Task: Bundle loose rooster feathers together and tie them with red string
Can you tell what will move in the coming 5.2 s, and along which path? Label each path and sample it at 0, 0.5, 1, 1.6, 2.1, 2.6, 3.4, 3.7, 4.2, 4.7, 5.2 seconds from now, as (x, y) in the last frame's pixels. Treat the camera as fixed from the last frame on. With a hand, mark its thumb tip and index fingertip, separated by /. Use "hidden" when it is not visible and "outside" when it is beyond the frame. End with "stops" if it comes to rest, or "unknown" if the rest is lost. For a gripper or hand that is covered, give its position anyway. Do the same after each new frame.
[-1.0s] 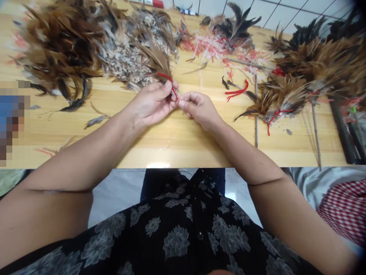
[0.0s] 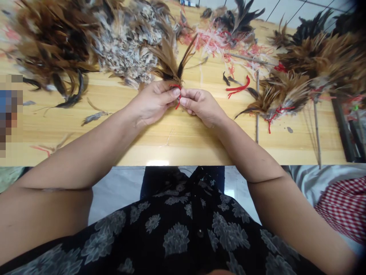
small bunch of brown and black feathers: (170, 64) (174, 68) (160, 59) (162, 59) (173, 71) (177, 71) (191, 57) (213, 45) (192, 51) (170, 69) (181, 60)
short red string: (178, 94) (183, 101) (174, 82) (175, 82) (181, 104) (180, 97) (176, 84) (175, 96) (190, 103) stops
left hand: (188, 86)/(176, 92) (192, 92)/(180, 95) (181, 79)/(172, 85) (181, 81)/(172, 88) (189, 94)/(172, 95) (192, 93)/(178, 90) (178, 77)/(167, 83) (183, 85)/(173, 86) (207, 84)/(192, 85) (188, 95)/(173, 92) (200, 87)/(184, 80)
right hand: (163, 99)/(179, 100) (162, 92)/(183, 103) (160, 100)/(180, 100) (165, 90)/(182, 96) (163, 97)/(184, 104) (180, 92)/(183, 98) (180, 81)/(186, 95) (194, 66)/(200, 85) (182, 78)/(190, 94) unknown

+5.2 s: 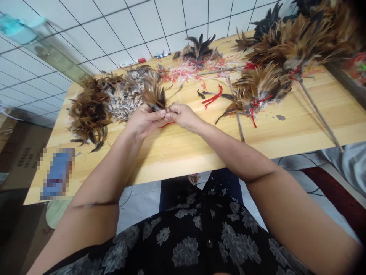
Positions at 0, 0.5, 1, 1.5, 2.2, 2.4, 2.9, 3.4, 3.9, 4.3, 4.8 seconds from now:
small bunch of brown and black feathers: (154, 98) (186, 60) (182, 71) (181, 75) (162, 93) (162, 95) (174, 107) (151, 107) (166, 96) stops
thin white plastic strip: (180, 98) (180, 98) (177, 104) (183, 114) hidden hidden hidden hidden hidden (166, 109) (169, 103)
left hand: (171, 111)/(162, 109) (174, 97)/(172, 95) (168, 103)/(171, 103) (178, 103)/(175, 105) (164, 106)/(163, 103) (164, 105)/(162, 104) (169, 111)/(170, 119) (165, 109)/(164, 113) (180, 113)/(175, 118) (167, 99)/(171, 111) (172, 110)/(169, 109)
right hand: (163, 116)/(166, 119) (187, 78)/(190, 89) (187, 86)/(190, 96) (184, 88)/(188, 96) (173, 104)/(179, 111) (172, 105)/(175, 110) (183, 106)/(181, 107) (161, 105)/(168, 116) (174, 113)/(177, 111) (171, 116)/(171, 114) (165, 113)/(171, 112)

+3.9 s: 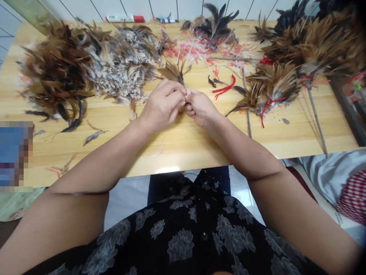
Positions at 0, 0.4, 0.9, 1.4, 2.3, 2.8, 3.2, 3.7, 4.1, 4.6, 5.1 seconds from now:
small bunch of brown and black feathers: (174, 74) (174, 76) (173, 75) (174, 77) (172, 74) (173, 77) (174, 88) (175, 84) (175, 89) (172, 97) (175, 103)
thin white plastic strip: hidden (178, 92) (180, 86) (177, 87) (177, 94) (176, 96) (175, 90) (179, 91) (177, 91) (175, 94) (177, 100)
left hand: (189, 99)/(181, 104) (179, 79)/(177, 94) (180, 94)/(174, 92) (178, 95)/(172, 92) (178, 94)/(175, 87) (183, 93)/(178, 92) (178, 88)/(175, 88) (180, 89)/(172, 88) (174, 87)/(169, 85) (174, 89)/(170, 88) (183, 95)/(172, 95)
right hand: (180, 98)/(185, 96) (176, 101)/(179, 99) (170, 96)/(178, 96) (168, 96)/(178, 101) (171, 95)/(178, 96) (175, 97)/(181, 96) (169, 95)/(179, 98) (170, 95)/(178, 99) (169, 94)/(173, 99) (169, 90)/(174, 90) (179, 97)/(174, 101)

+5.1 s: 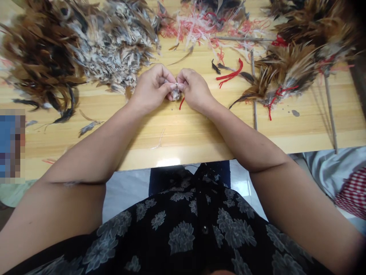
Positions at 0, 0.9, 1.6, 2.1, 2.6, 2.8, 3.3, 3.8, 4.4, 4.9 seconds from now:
small bunch of brown and black feathers: (174, 92) (177, 84) (179, 77) (185, 73) (186, 73) (184, 75) (181, 76) (180, 78) (180, 77) (180, 83)
thin white plastic strip: (176, 86) (179, 89) (176, 87) (178, 85) (178, 87) (176, 87) (180, 92) (179, 90) (179, 98) (181, 94)
right hand: (179, 85)/(174, 89) (197, 82)/(187, 86) (186, 95)/(185, 85) (192, 80)/(187, 86) (195, 83)/(189, 86) (192, 83)/(188, 85) (193, 83)/(188, 86) (188, 86)/(185, 87) (183, 85)/(184, 89) (188, 88)/(184, 88)

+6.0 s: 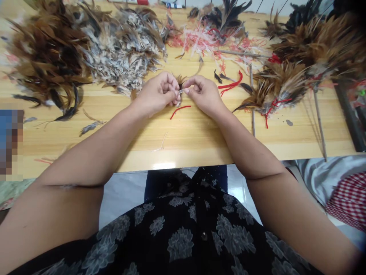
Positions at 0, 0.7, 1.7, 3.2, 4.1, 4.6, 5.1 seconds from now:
small bunch of brown and black feathers: (180, 84) (177, 86) (183, 98) (188, 79) (179, 60) (177, 57) (193, 77)
thin white plastic strip: (181, 91) (182, 96) (181, 94) (177, 80) (178, 100) (178, 94) (184, 92)
left hand: (186, 89)/(175, 90) (185, 96)/(177, 94) (181, 90)/(175, 89) (179, 89)/(172, 88) (189, 82)/(176, 84) (189, 81)/(176, 83) (190, 98)/(177, 98)
right hand: (182, 88)/(181, 90) (175, 92)/(177, 94) (174, 90)/(178, 92) (183, 85)/(185, 75) (162, 85)/(185, 97) (163, 86)/(185, 95) (175, 67)/(196, 86)

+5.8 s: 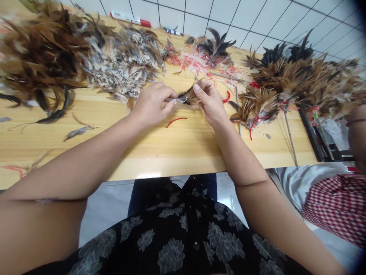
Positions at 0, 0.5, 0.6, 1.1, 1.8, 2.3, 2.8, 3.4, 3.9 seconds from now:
small bunch of brown and black feathers: (191, 95) (186, 106) (186, 105) (183, 103) (182, 104) (185, 100) (162, 73) (167, 78) (166, 78)
thin white plastic strip: (180, 100) (177, 100) (176, 100) (173, 101) (171, 102) (172, 101) (174, 99) (177, 104) (176, 104)
left hand: (174, 102)/(174, 103) (177, 100)/(175, 95) (178, 103)/(173, 96) (177, 107)/(173, 99) (179, 107)/(172, 102) (176, 107)/(174, 102) (179, 87)/(168, 91) (182, 91)/(169, 97) (180, 90)/(169, 94)
right hand: (186, 76)/(196, 88) (173, 107)/(176, 104) (176, 105)/(176, 104) (176, 109)/(175, 103) (187, 107)/(181, 108) (184, 98)/(183, 103) (177, 91)/(182, 96) (166, 103)/(177, 107) (167, 100)/(177, 108)

